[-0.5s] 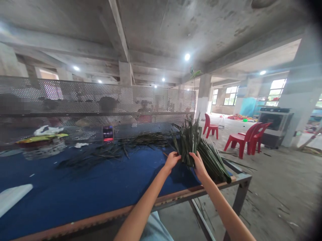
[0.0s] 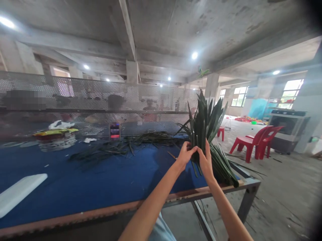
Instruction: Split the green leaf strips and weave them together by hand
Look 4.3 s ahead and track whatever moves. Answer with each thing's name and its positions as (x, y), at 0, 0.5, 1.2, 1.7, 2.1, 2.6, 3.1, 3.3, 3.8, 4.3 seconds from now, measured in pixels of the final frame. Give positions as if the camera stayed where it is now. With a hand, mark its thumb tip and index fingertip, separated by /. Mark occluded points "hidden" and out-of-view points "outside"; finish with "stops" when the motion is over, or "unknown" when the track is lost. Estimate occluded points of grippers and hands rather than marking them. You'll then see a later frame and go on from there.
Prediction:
large green palm frond: (203, 129) (200, 137) (203, 137) (193, 144) (192, 147) (197, 147) (195, 147) (192, 149) (188, 148) (185, 151)
slim craft knife: (173, 156) (173, 156) (173, 156) (173, 156) (173, 156) (173, 156) (168, 164) (167, 167) (172, 160) (154, 151)
left hand: (199, 146)/(193, 145) (194, 151)/(189, 148) (196, 156)/(189, 153) (187, 156)/(180, 152) (182, 155)/(176, 152) (189, 148)/(184, 144) (184, 149)/(179, 145) (180, 149)/(176, 146) (164, 157)/(158, 149) (152, 147)/(155, 148)
right hand: (199, 147)/(205, 137) (203, 150)/(202, 150) (207, 150)/(217, 140) (200, 153)/(212, 148) (207, 154)/(212, 149) (179, 174)/(173, 171) (169, 164)/(163, 159) (172, 172)/(168, 168) (182, 164)/(177, 172) (159, 153)/(157, 158)

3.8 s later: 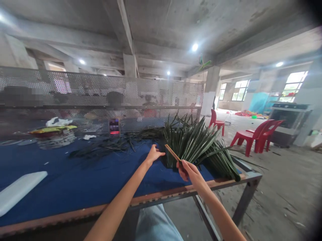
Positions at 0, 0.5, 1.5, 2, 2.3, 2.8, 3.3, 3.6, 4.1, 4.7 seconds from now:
slim craft knife: (174, 155) (155, 147) (156, 149) (177, 135) (194, 131) (193, 143) (186, 154) (185, 157) (185, 157) (178, 154)
left hand: (165, 152)/(159, 145) (153, 143)/(155, 144) (158, 147)/(159, 147) (152, 138)/(158, 145) unknown
right hand: (183, 159)/(178, 167) (160, 148)/(158, 153) (159, 152)/(160, 158) (178, 141)/(174, 145) (193, 134)/(193, 129) (191, 142)/(189, 141) (184, 152)/(181, 153) (182, 155)/(180, 156) (183, 155)/(180, 156) (176, 154)/(173, 157)

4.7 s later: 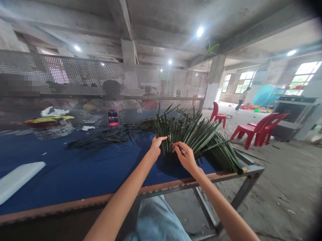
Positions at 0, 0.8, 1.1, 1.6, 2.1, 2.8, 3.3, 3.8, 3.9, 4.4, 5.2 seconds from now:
large green palm frond: (185, 135) (178, 139) (179, 139) (179, 140) (178, 140) (179, 140) (180, 140) (181, 140) stops
slim craft knife: (179, 147) (166, 158) (166, 159) (166, 159) (165, 163) (166, 162) (171, 161) (174, 158) (174, 159) stops
left hand: (168, 138)/(165, 135) (160, 140)/(156, 136) stops
right hand: (176, 147)/(173, 149) (163, 156)/(160, 159) (163, 156)/(160, 160) (163, 157)/(160, 161) (161, 160)/(159, 164) (163, 159)/(160, 162) (168, 159)/(166, 164) (172, 157)/(170, 162) (171, 157)/(170, 163) (170, 159)/(168, 164) (168, 158)/(167, 164)

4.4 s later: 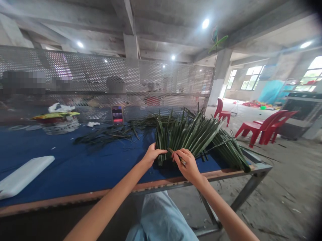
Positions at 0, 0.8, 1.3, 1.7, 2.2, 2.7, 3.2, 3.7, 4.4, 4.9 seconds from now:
small section of green palm leaf strips: hidden hidden hidden hidden hidden hidden hidden (160, 140) (155, 136) (137, 115)
slim craft knife: (178, 157) (177, 157) (177, 157) (178, 159) (177, 159) (177, 158) (179, 159) (178, 163) (182, 173) (190, 172)
left hand: (168, 151)/(164, 145) (168, 152)/(165, 146) (168, 152)/(165, 147) (168, 152)/(164, 147) (167, 152)/(164, 146) (168, 152)/(163, 148) (167, 152)/(163, 147) (167, 151)/(162, 146) (162, 144)/(157, 142) (146, 130)/(140, 130)
right hand: (175, 154)/(173, 159) (173, 154)/(172, 159) (174, 153)/(172, 160) (174, 154)/(172, 162) (173, 155)/(172, 163) (174, 153)/(172, 162) (176, 152)/(173, 163) (174, 156)/(172, 168) (183, 171)/(177, 179) (191, 169)/(185, 177)

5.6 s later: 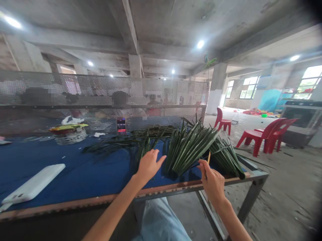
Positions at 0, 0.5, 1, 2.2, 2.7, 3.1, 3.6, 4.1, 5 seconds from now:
large green palm frond: (189, 149) (198, 139) (203, 115) (204, 137) (210, 142) stops
small section of green palm leaf strips: (143, 151) (143, 153) (143, 153) (143, 147) (140, 129) (155, 142) (157, 155) stops
slim craft knife: (209, 161) (209, 150) (224, 126) (208, 147) (170, 145) (172, 139) (174, 153) (173, 157) (177, 171)
right hand: (200, 165)/(198, 164) (196, 155)/(203, 157) (212, 138)/(219, 137) (198, 142)/(202, 138) (162, 147)/(168, 150) (164, 140)/(173, 142) (166, 155)/(173, 154) (165, 159)/(171, 158) (173, 168)/(174, 174)

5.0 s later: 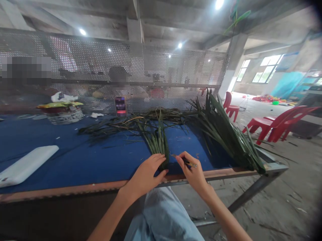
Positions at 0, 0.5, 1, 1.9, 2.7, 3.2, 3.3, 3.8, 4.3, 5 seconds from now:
small section of green palm leaf strips: (157, 143) (157, 138) (156, 136) (158, 137) (162, 131) stops
slim craft knife: (184, 161) (189, 160) (190, 159) (181, 160) (194, 155) (188, 166) (187, 166) (183, 167) (182, 171) (182, 175)
left hand: (167, 170)/(169, 159) (174, 151)/(165, 151) (163, 138)/(160, 144) (169, 155)/(172, 149) stops
right hand: (179, 158)/(180, 164) (185, 154)/(184, 162) (186, 155)/(182, 155) (176, 159)/(175, 161) (188, 152)/(186, 157) (184, 165)/(181, 167) (183, 166)/(181, 167) (180, 165)/(176, 167) (179, 169)/(177, 174) (179, 172)/(177, 177)

